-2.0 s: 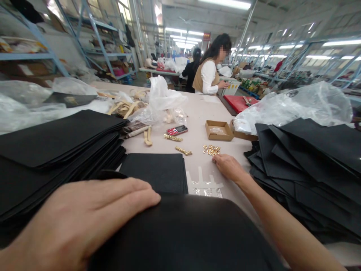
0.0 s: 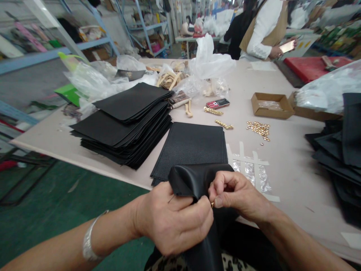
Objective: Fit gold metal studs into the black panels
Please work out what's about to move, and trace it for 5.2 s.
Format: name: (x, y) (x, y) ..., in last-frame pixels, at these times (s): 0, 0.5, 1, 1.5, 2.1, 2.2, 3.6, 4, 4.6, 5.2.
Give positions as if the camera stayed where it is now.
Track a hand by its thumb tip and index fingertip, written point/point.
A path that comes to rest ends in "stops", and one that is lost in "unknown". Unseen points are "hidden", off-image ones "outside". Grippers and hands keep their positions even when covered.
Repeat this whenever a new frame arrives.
black leather panel: (203, 207) (204, 201) (204, 198) (207, 199) (230, 206) (235, 209) (242, 215) outside outside outside
gold stud cap: (212, 203) (211, 202) (214, 201) (217, 205) (231, 191) (236, 192) hidden outside hidden hidden
left hand: (201, 219)/(210, 214) (200, 221)/(210, 218) (201, 219)/(211, 215) (204, 225)/(214, 222) (217, 211)/(219, 205) (218, 211)/(221, 203) unknown
right hand: (214, 204)/(222, 196) (212, 205)/(215, 196) (217, 203)/(220, 192) (216, 207)/(215, 196) (226, 188)/(226, 183) (234, 180)/(234, 179) (277, 246)/(253, 230) outside (290, 167)/(285, 156) (215, 163)/(205, 162)

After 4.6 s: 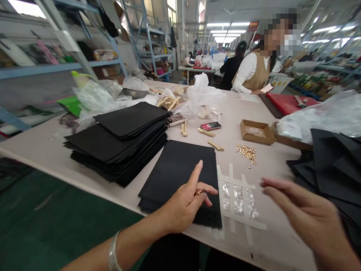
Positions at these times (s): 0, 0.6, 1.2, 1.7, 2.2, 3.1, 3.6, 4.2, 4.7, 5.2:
black leather panel: (180, 177) (180, 177) (184, 182) (185, 183) (189, 223) (192, 227) (189, 214) (207, 214) hidden hidden
gold stud post: hidden hidden (223, 168) (210, 175) (196, 183) (190, 193) (187, 195) hidden hidden hidden
gold stud cap: hidden hidden hidden hidden hidden hidden hidden hidden (255, 161) (227, 177)
left hand: (206, 194)/(201, 162) (196, 191)/(203, 165) (187, 152)/(188, 140) (185, 153)/(183, 146) (188, 182)/(188, 175) (185, 191)/(185, 186) (185, 196)/(182, 194) (192, 213)/(190, 216) unknown
right hand: (267, 193)/(263, 182) (203, 185)/(194, 183) (225, 162)/(222, 163) (224, 164)/(223, 163) (197, 182)/(196, 178) (192, 192)/(191, 194) (191, 197)/(191, 193) (242, 172)/(238, 168) (255, 169)/(247, 171) (227, 175)/(223, 172)

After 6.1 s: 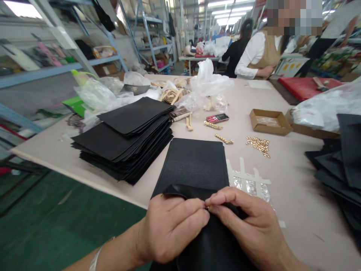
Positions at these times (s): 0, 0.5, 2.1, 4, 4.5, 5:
black leather panel: (212, 237) (210, 235) (216, 228) (224, 200) (357, 182) outside
gold stud cap: (206, 206) (207, 208) hidden (201, 182) (292, 140) hidden
left hand: (200, 225)/(207, 218) (199, 221)/(207, 214) (205, 227)/(215, 217) unknown
right hand: (213, 205)/(209, 204) (214, 208)/(210, 207) (223, 209)/(218, 212) (239, 223)/(237, 183) outside (335, 194)/(330, 178)

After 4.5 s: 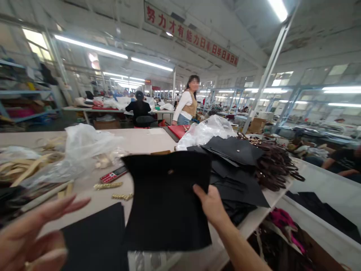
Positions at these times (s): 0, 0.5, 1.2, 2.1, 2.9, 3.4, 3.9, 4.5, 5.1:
black leather panel: (168, 202) (183, 162) stops
black leather panel: (93, 241) (93, 241) (93, 241) (93, 241) (93, 241) (93, 241) outside outside outside
gold stud cap: (170, 172) hidden hidden (238, 157) hidden hidden hidden hidden hidden
gold stud post: hidden hidden hidden hidden hidden hidden (104, 245) (88, 258) outside
right hand: (195, 185)/(191, 187) (173, 211)/(170, 201) outside unknown

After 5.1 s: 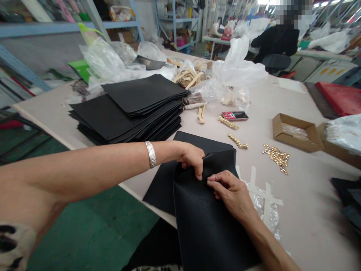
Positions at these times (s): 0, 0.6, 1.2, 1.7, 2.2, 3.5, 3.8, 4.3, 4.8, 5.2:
black leather panel: (212, 218) (202, 207) (213, 211) (230, 230) (217, 259) outside outside outside (194, 253) (197, 250)
gold stud cap: hidden hidden (292, 172) (286, 171) (234, 214) (210, 251) (209, 251) (207, 250) (214, 239) (219, 231)
left hand: (201, 180)/(201, 173) (205, 186)/(202, 182) (209, 203)/(209, 207) (229, 216)/(244, 209) (210, 252)/(219, 241) (197, 267)/(206, 262) (195, 261)/(206, 256) (195, 262)/(205, 256) (200, 259)/(214, 237) (213, 252)/(221, 239)
right hand: (211, 180)/(209, 181) (210, 186)/(212, 183) (289, 175)/(285, 171) (291, 173)/(289, 174) (240, 211)/(233, 212) (224, 257)/(214, 255) (225, 259)/(213, 255) (225, 261)/(213, 257) (233, 262)/(217, 255) (237, 256)/(217, 254)

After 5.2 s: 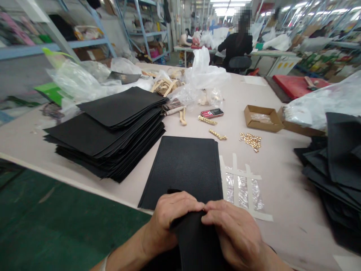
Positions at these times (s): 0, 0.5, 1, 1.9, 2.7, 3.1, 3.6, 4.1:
black leather panel: (197, 241) outside outside hidden hidden hidden hidden hidden
black leather panel: (185, 172) (185, 172) (185, 172) (185, 172) (186, 183) (190, 194) (192, 218) (191, 214)
gold stud cap: (204, 209) outside hidden hidden hidden hidden hidden hidden
gold stud post: hidden hidden hidden hidden (220, 162) (215, 163) (193, 180) (191, 182)

